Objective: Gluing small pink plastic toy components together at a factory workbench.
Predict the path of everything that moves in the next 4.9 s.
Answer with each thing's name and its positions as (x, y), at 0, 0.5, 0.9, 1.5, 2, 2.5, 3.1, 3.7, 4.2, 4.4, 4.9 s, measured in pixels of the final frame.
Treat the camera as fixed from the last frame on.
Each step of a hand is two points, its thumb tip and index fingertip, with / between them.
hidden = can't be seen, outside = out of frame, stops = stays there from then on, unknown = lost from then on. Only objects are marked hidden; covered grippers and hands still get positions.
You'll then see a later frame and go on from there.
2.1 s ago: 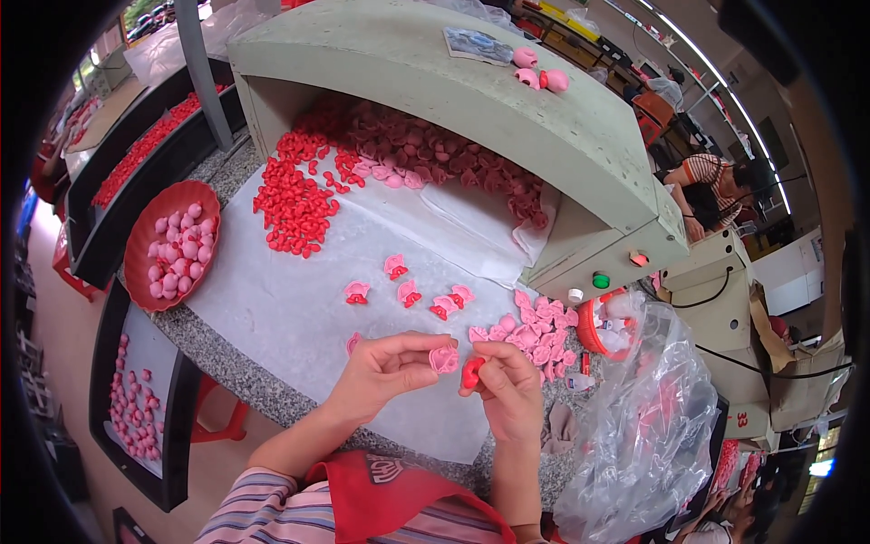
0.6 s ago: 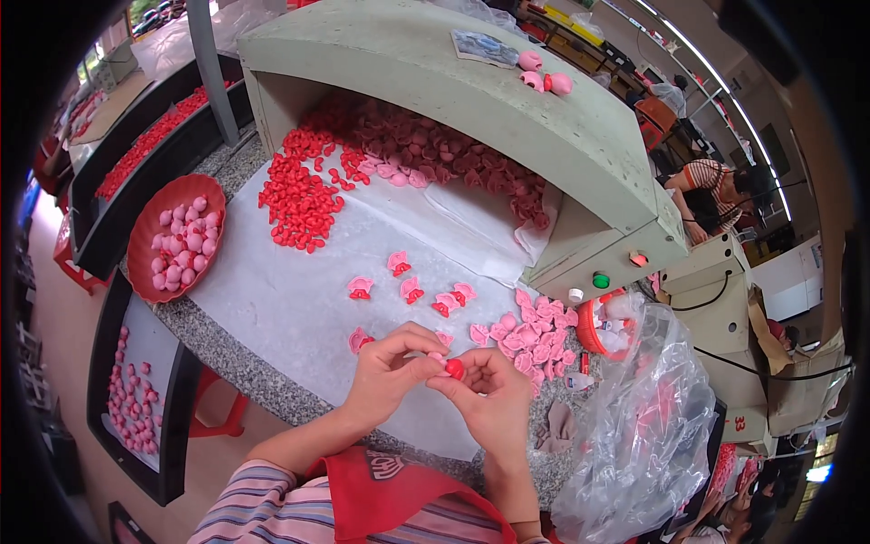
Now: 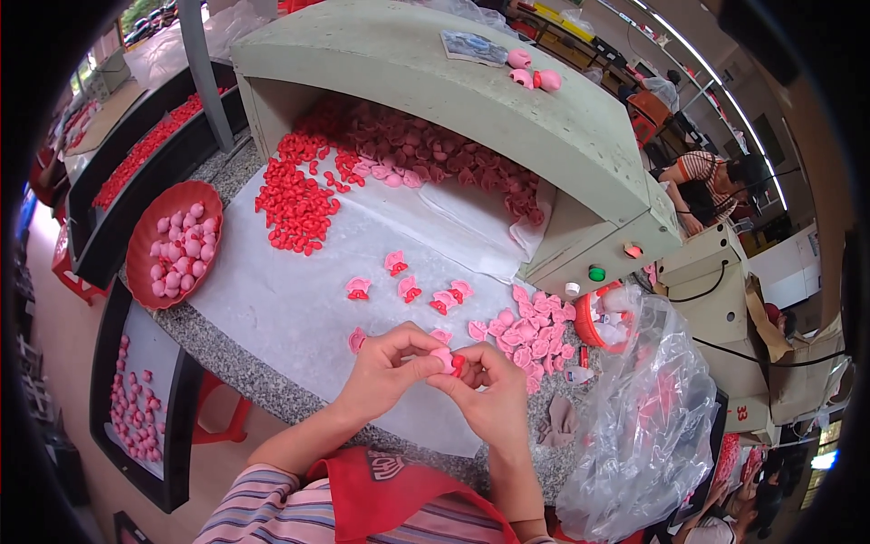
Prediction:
pink plastic toy shell half: (442, 359) (444, 357) (448, 356) (456, 355) (456, 354) (454, 359) (474, 356) (493, 388) (487, 381) stops
red plastic toy feet piece: (457, 364) (456, 361) (463, 364) (468, 361) (467, 359) (471, 365) (470, 370) (485, 403) (477, 393) stops
small white glue bottle: (579, 375) (579, 375) (579, 375) (579, 375) (579, 375) (579, 375) (579, 375) (576, 383) (538, 447) (523, 455) (523, 454)
left hand: (438, 362)/(444, 350) (438, 352)/(443, 346) (448, 359)/(451, 351) (451, 354)/(457, 348) (453, 351)/(456, 348) (457, 362)/(460, 356) (460, 356)/(477, 343) (471, 382)/(500, 368) (464, 367)/(488, 359) stops
right hand: (432, 378)/(453, 363) (434, 380)/(453, 358) (435, 370)/(459, 358) (442, 370)/(464, 353) (447, 365)/(469, 354) (453, 370)/(472, 358) (513, 396)/(544, 383) (561, 379)/(575, 379) (520, 451)/(545, 427) (504, 454)/(524, 430) (502, 451)/(521, 427)

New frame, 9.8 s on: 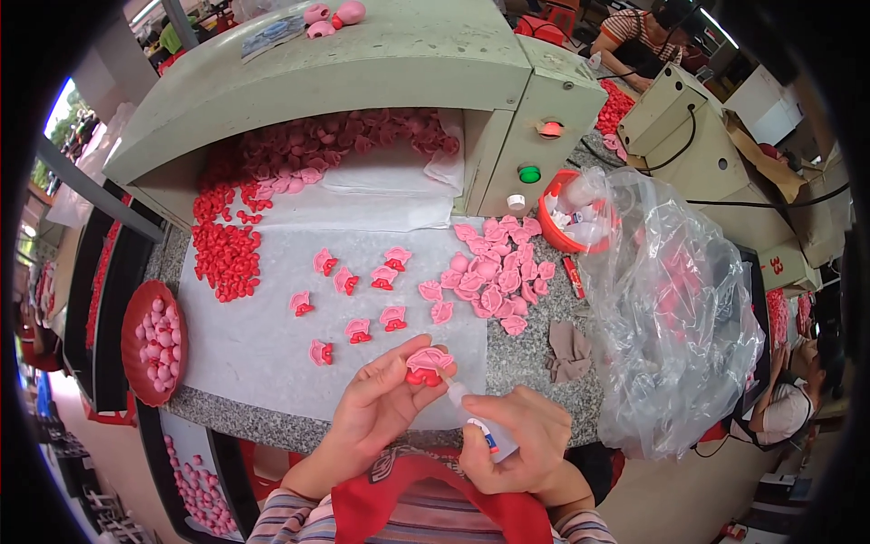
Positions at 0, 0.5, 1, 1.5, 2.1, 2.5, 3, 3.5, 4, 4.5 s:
small white glue bottle: (488, 430) (496, 429) (502, 429) (506, 427) (503, 428) (503, 426) (500, 429) stops
left hand: (393, 358)/(426, 337) (391, 359)/(424, 337) (391, 362)/(416, 335) stops
right hand: (477, 424)/(475, 398) (479, 419)/(482, 393) (482, 421)/(489, 395) (487, 420)/(496, 393) (486, 419)/(493, 393) (486, 420)/(492, 392) (483, 424)/(490, 395) (478, 424)/(483, 398) stops

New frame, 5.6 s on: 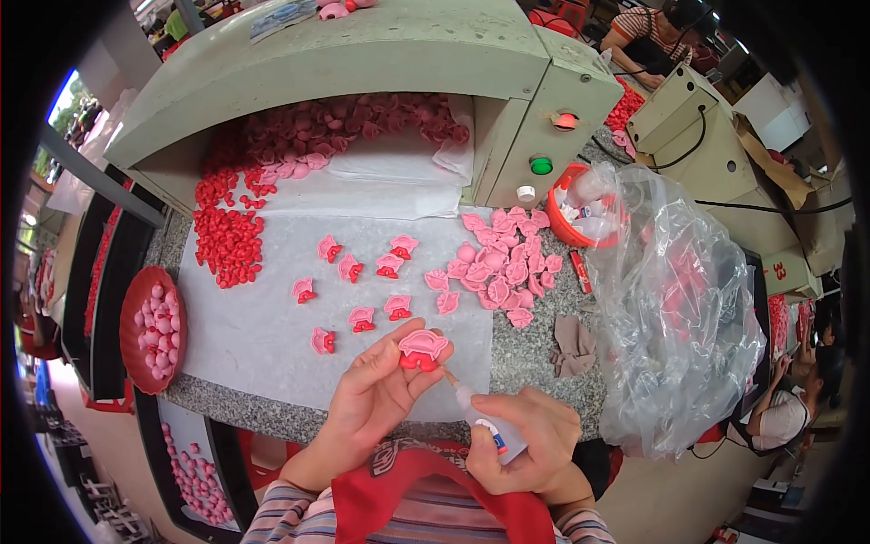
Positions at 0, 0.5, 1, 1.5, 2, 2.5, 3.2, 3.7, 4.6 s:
pink plastic toy shell half: (423, 343) (425, 342) (426, 344) (427, 344) (432, 350) (428, 348) (423, 344) (423, 344) (444, 353)
red plastic toy feet piece: (419, 360) (420, 360) (421, 362) (422, 362) (427, 368) (424, 365) (419, 361) (418, 360) (435, 371)
small white glue bottle: (498, 432) (498, 438) (484, 440) (487, 440) (481, 441) (479, 437) (578, 291) stops
pink plastic toy shell half: (521, 317) (521, 317) (521, 317) (521, 317) (521, 317) (521, 317) (521, 317) (505, 328) (443, 376)
right hand: (480, 424)/(488, 397) (487, 430)/(488, 404) (472, 431)/(475, 405) (475, 430)/(478, 405) (471, 434)/(472, 406) (470, 430)/(471, 402) (566, 299)/(579, 285) (503, 334)/(510, 321) (456, 387)/(466, 365)

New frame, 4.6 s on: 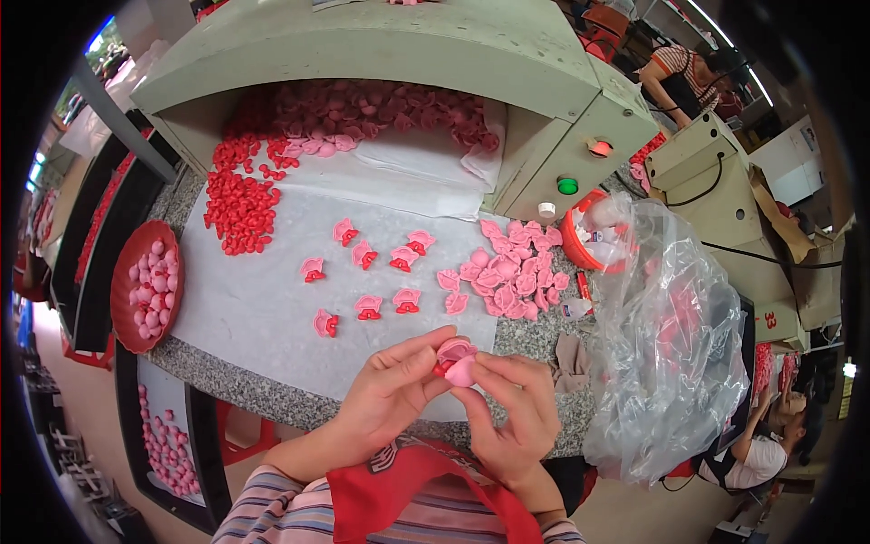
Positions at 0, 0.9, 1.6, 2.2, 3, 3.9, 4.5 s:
pink plastic toy shell half: (454, 351) (460, 359) (467, 364) (472, 364) (480, 367) (467, 374) (459, 381)
pink plastic toy shell half: (462, 371) (464, 372) (471, 375) (476, 376) (480, 379) (467, 385) (461, 389)
left hand: (422, 348)/(449, 329) (438, 371)/(457, 337) (461, 397)/(467, 348) (463, 389)/(475, 345) (470, 390)/(479, 372) (452, 395)/(458, 379) (441, 395)/(448, 381)

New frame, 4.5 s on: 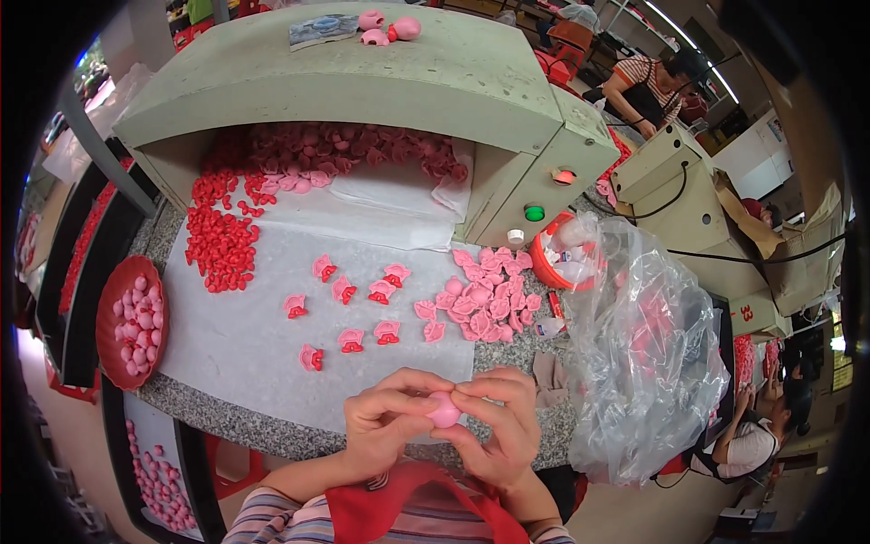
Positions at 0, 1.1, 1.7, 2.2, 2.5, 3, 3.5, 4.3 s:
pink plastic toy shell half: (442, 405) (423, 398) (422, 399) (426, 398) (430, 396) (430, 377) (435, 389) (434, 395)
pink plastic toy shell half: (444, 413) (425, 405) (424, 406) (429, 405) (432, 403) (432, 383) (437, 395) (440, 397)
left hand: (426, 420)/(431, 407) (398, 404)/(406, 380) (397, 404)/(404, 393) (403, 406)/(413, 396) (407, 404)/(416, 392) (409, 389)/(414, 370) (413, 399)/(418, 380) (424, 406)/(447, 365)
right hand: (432, 430)/(459, 396) (427, 419)/(452, 397) (431, 418)/(445, 404) (436, 414)/(447, 403) (440, 409)/(450, 401) (436, 396)/(450, 380) (419, 412)/(444, 380) (463, 389)/(437, 385)

